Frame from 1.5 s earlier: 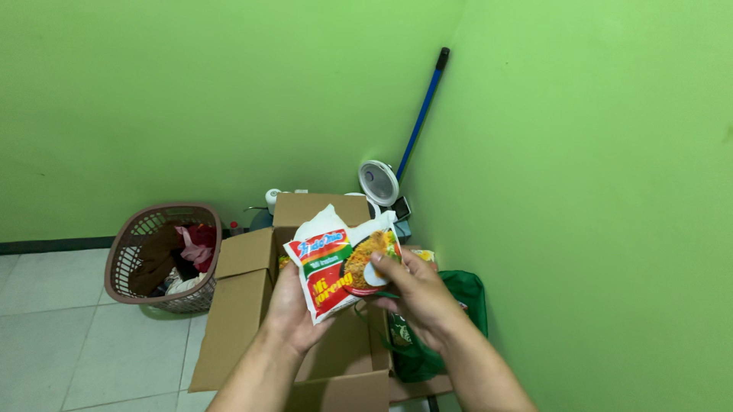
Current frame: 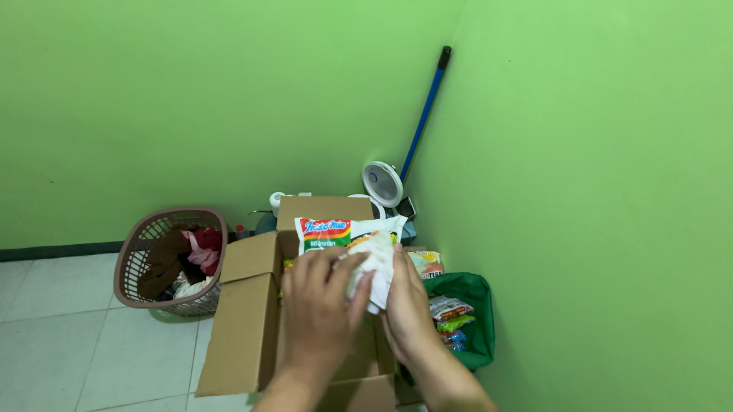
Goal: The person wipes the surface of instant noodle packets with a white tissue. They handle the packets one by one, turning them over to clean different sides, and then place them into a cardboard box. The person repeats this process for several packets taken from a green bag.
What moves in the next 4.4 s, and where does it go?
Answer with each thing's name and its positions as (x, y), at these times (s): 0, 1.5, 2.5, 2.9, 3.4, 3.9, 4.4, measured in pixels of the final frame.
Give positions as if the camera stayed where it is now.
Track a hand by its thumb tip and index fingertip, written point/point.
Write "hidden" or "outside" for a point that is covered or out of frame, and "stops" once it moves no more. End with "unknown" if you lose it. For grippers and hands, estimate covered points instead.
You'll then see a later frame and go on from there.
white Indomie Mi Goreng noodle packet: (347, 243) (368, 286) (360, 231) (376, 228) (365, 238) (372, 235) (387, 240)
crumpled white tissue: (373, 265) (375, 242) (370, 260) (363, 283) (333, 279) (323, 265) (256, 283)
left hand: (370, 278)/(360, 254) (361, 238)/(349, 224) (365, 260)/(351, 238) (357, 289)/(343, 274) (311, 273)/(325, 262) (303, 262)/(316, 251) (236, 250)/(267, 251)
right hand: (403, 249)/(377, 241) (413, 267)/(392, 252) (413, 245)/(394, 231) (426, 231)/(403, 220) (409, 253)/(395, 236) (409, 252)/(399, 235) (432, 247)/(415, 237)

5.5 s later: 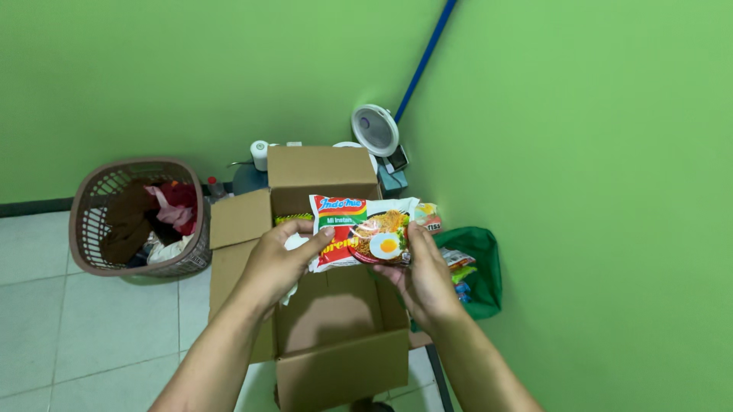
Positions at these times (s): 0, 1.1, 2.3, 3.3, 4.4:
white Indomie Mi Goreng noodle packet: (362, 232) (333, 224) (309, 236) (298, 226) (298, 226)
crumpled white tissue: (295, 247) (314, 260) (325, 274) (319, 255) (319, 217)
left hand: (332, 232)/(322, 236) (322, 234)/(315, 241) (314, 248)/(311, 256) (305, 224)/(319, 225) (337, 197)/(320, 184)
right hand: (415, 224)/(396, 219) (356, 216)/(356, 213) (321, 230)/(326, 216) (343, 206)/(343, 203) (469, 213)/(452, 192)

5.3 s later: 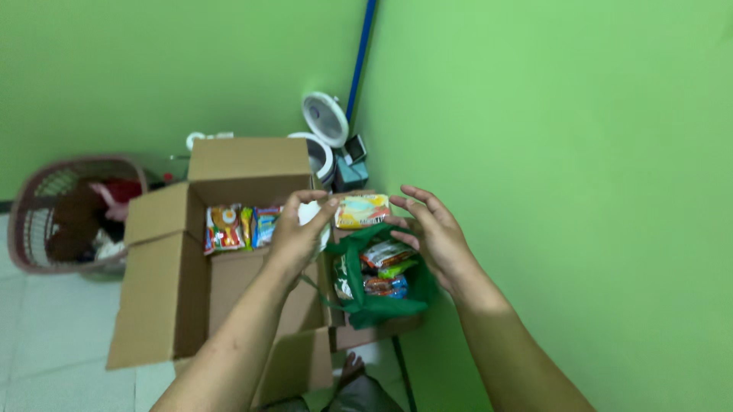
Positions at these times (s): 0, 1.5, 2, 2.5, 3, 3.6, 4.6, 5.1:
crumpled white tissue: (313, 217) (325, 280) (339, 272) (353, 264) (368, 256) (367, 257) (344, 250) (312, 236)
red Indomie Cakalang noodle packet: (387, 253) (387, 253) (387, 253) (387, 253) (383, 239) (379, 242) (383, 230) (384, 228)
left hand: (334, 204)/(325, 199) (354, 276)/(353, 265) (344, 270)/(343, 263) (353, 268)/(356, 260) (370, 262)/(367, 248) (372, 263)/(367, 249) (352, 256)/(350, 243) (323, 240)/(321, 228)
right hand: (412, 201)/(404, 189) (387, 277)/(384, 260) (397, 265)/(385, 235) (396, 269)/(378, 254) (380, 266)/(387, 241) (379, 260)/(387, 246) (391, 246)/(397, 238) (396, 243)/(405, 242)

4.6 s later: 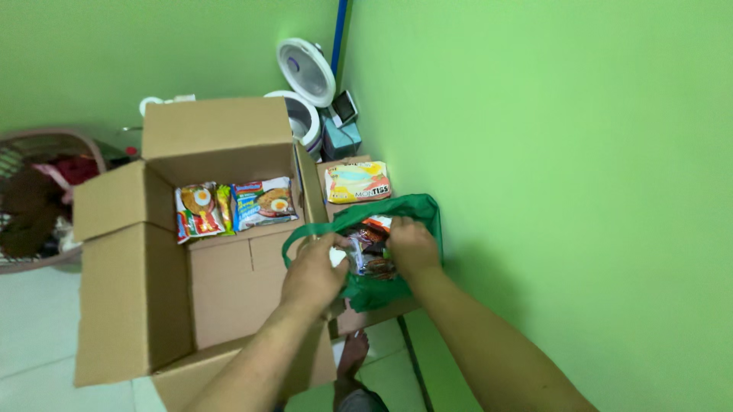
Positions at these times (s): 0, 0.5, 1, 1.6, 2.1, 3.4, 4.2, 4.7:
crumpled white tissue: (337, 255) (295, 244) (239, 246) (142, 293) (107, 306) (161, 304) (221, 288) (100, 341)
red Indomie Cakalang noodle packet: (381, 224) (384, 225) (384, 230) (292, 246) (256, 263) (153, 381) (145, 343) (123, 345)
left hand: (347, 262)/(343, 246) (309, 248)/(305, 233) (270, 243)/(263, 224) (101, 274)/(113, 217) (94, 300)/(101, 238) (98, 315)/(165, 268) outside/(158, 242) outside/(122, 214)
right hand: (392, 239)/(397, 230) (397, 240)/(408, 238) (396, 231)/(418, 216) (359, 255)/(339, 248) (322, 273)/(304, 268) (227, 357)/(198, 247) (220, 307)/(241, 226) outside/(36, 372)

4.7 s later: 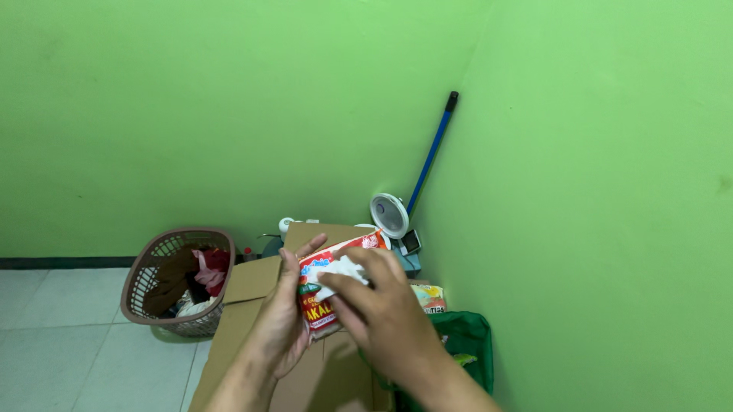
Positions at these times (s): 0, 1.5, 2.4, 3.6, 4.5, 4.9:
crumpled white tissue: (341, 275) (328, 269) (311, 271) (343, 301) (372, 255) (321, 312)
red Indomie Cakalang noodle packet: (332, 286) (326, 308) (322, 317) (329, 271) stops
left hand: (277, 251)/(325, 236) (278, 256)/(304, 229) (280, 256)/(308, 238) (266, 247)/(301, 222) stops
right hand: (332, 305)/(323, 278) (327, 300)/(314, 281) (308, 304)/(293, 281) (342, 335)/(333, 322) (360, 275)/(358, 258) (324, 348)/(307, 324)

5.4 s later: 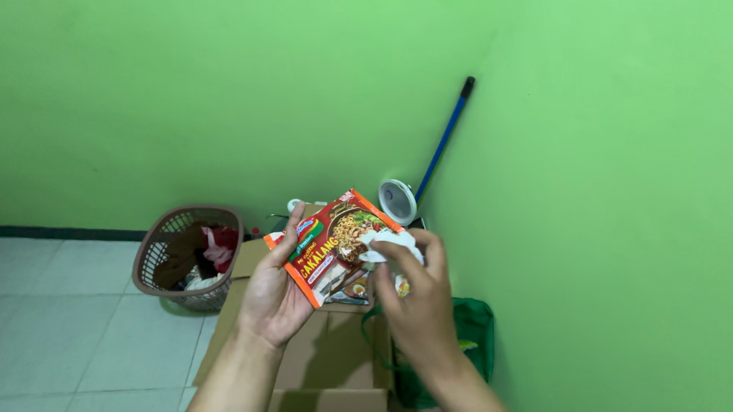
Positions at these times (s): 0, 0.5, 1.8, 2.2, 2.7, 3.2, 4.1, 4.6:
crumpled white tissue: (391, 245) (339, 288) (410, 261) (402, 231) (418, 278) (425, 217) (378, 237) (379, 245)
red Indomie Cakalang noodle packet: (334, 246) (335, 238) (327, 277) (333, 282) (333, 278) (343, 282) stops
left hand: (287, 227)/(307, 201) (285, 226)/(300, 198) (285, 249)/(311, 218) (290, 253)/(319, 227) (290, 246)/(320, 224) (322, 268)/(332, 230) (347, 295)/(342, 231) (350, 297)/(338, 232)
right hand: (379, 266)/(376, 245) (330, 319)/(320, 291) (396, 287)/(394, 267) (389, 258)/(385, 240) (406, 303)/(402, 286) (418, 237)/(412, 219) (380, 262)/(373, 232) (376, 258)/(376, 223)

